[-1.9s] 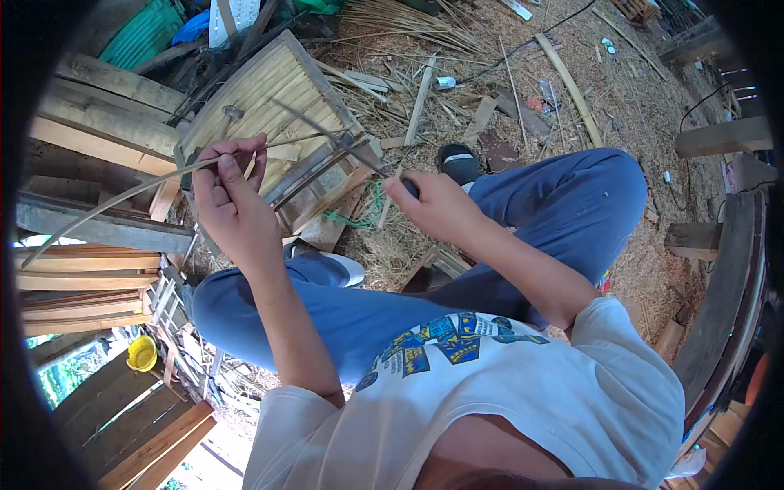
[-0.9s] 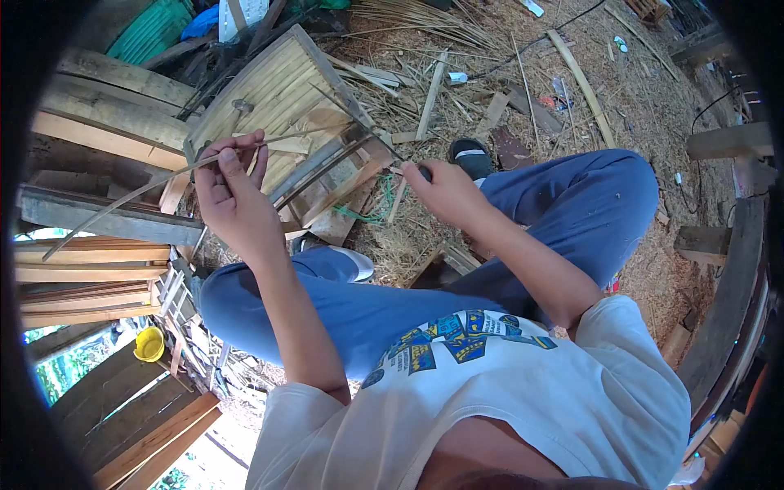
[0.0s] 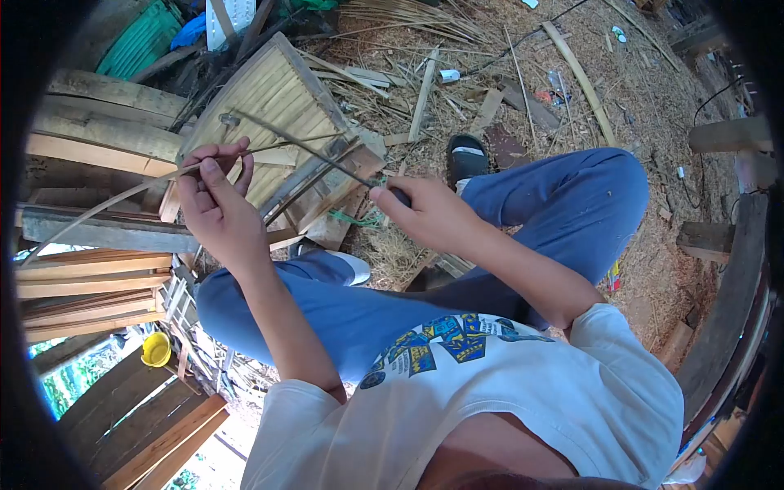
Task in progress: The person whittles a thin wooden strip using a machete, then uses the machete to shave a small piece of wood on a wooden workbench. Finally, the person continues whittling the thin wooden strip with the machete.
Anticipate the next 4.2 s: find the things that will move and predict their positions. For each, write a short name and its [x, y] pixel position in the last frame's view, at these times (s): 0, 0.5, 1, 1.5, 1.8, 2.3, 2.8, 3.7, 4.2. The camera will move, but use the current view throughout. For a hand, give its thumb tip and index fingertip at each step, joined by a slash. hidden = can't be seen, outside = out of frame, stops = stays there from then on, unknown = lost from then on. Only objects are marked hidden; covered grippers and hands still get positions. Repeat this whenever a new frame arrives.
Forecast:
thin wooden strip: [184, 170] [186, 182] [182, 196] [184, 199] [186, 206] [191, 208] [189, 208] [185, 219] [189, 218]
machete with black handle: [325, 158] [346, 150] [345, 149] [324, 162] [318, 168] [357, 156] [349, 146] stops
left hand: [207, 158]/[216, 146] [203, 175]/[212, 165] [212, 185]/[219, 173] [214, 190]/[222, 176] [219, 194]/[225, 181] [216, 198]/[219, 186] [216, 197]/[219, 186] [213, 187]/[218, 173] [208, 193]/[210, 173]
right hand: [377, 193]/[394, 199] [380, 184]/[396, 193] [378, 183]/[400, 195] [373, 196]/[395, 208] [373, 199]/[398, 209] [381, 185]/[398, 197] [383, 178]/[407, 189] [386, 175]/[413, 194] [385, 170]/[406, 184]

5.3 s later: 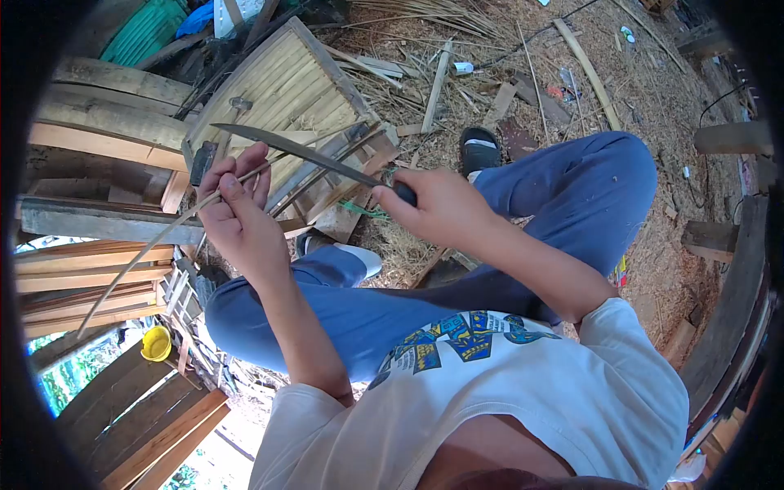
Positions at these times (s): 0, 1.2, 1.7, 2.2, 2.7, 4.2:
thin wooden strip: [208, 200] [194, 215] [203, 211] [210, 205] [209, 218] [214, 205]
machete with black handle: [318, 159] [374, 129] [373, 128] [360, 136] [341, 140] [325, 152]
left hand: [223, 175]/[231, 162] [228, 178]/[239, 164] [238, 176]/[252, 162] [241, 172]/[252, 161] [251, 177]/[265, 165] [244, 170]/[256, 158]
right hand: [380, 191]/[407, 199] [412, 167]/[438, 181] [409, 161]/[433, 174] [400, 170]/[421, 180] [395, 178]/[414, 185] [386, 189]/[408, 200]

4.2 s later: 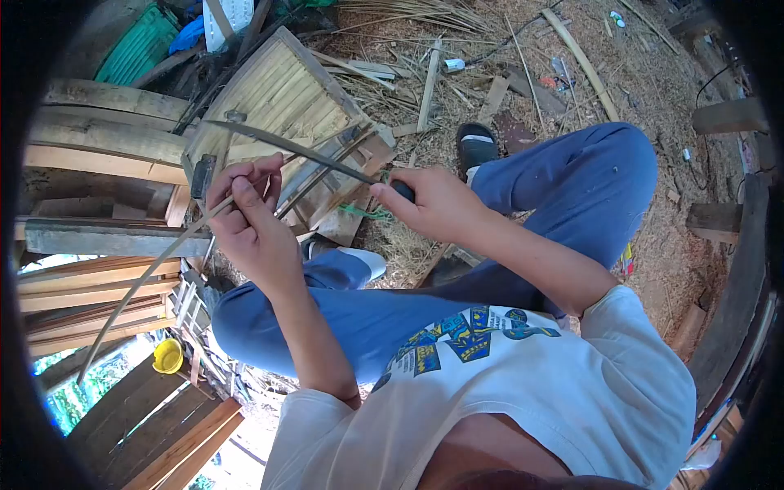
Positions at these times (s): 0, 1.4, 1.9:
machete with black handle: [316, 157] [366, 130] [343, 145]
right hand: [377, 189]/[402, 199] [402, 163]/[425, 177] [395, 173]/[421, 184]

